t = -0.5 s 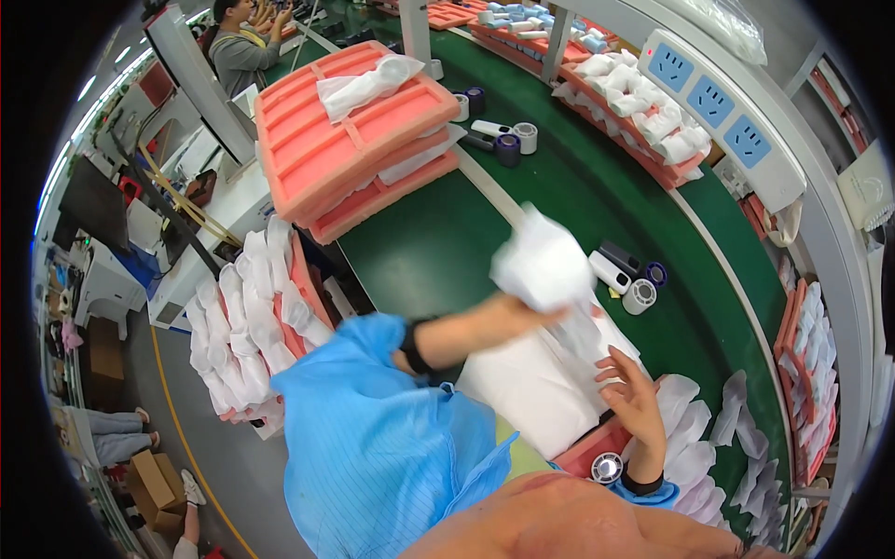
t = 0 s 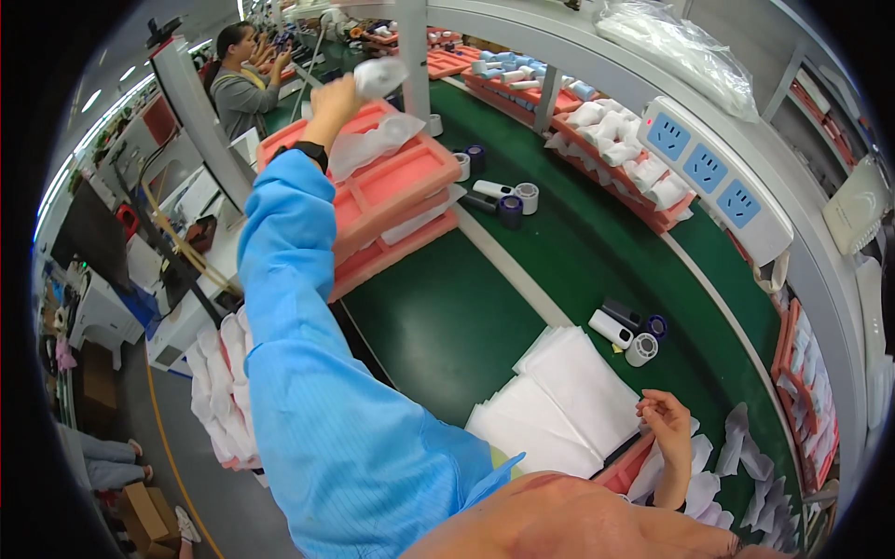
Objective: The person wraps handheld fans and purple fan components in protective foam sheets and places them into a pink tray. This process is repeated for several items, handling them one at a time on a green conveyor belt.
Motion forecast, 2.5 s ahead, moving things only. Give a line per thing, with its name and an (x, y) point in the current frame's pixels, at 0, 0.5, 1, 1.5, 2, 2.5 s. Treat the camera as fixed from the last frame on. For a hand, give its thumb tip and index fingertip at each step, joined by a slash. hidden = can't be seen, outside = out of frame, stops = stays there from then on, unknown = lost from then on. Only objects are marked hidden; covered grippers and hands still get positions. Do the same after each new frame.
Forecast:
fan wrapped in white foam: (376, 77) (361, 103) (448, 137) stops
white handheld fan: (625, 338) (625, 338) (629, 340) (677, 373) (687, 401) (648, 380)
white foam sheet: (583, 387) (583, 387) (583, 387) (583, 387) (612, 385) (660, 358)
left hand: (368, 98)/(353, 87) (344, 116)/(348, 106) (589, 293)/(612, 283) (603, 429)/(603, 419) (629, 369)/(626, 372) (653, 369)/(654, 368)
right hand: (645, 409)/(644, 393) (662, 375)/(665, 359) (630, 363)/(649, 345) (671, 393)/(699, 369) (682, 425)/(708, 395) (640, 394)/(674, 359)

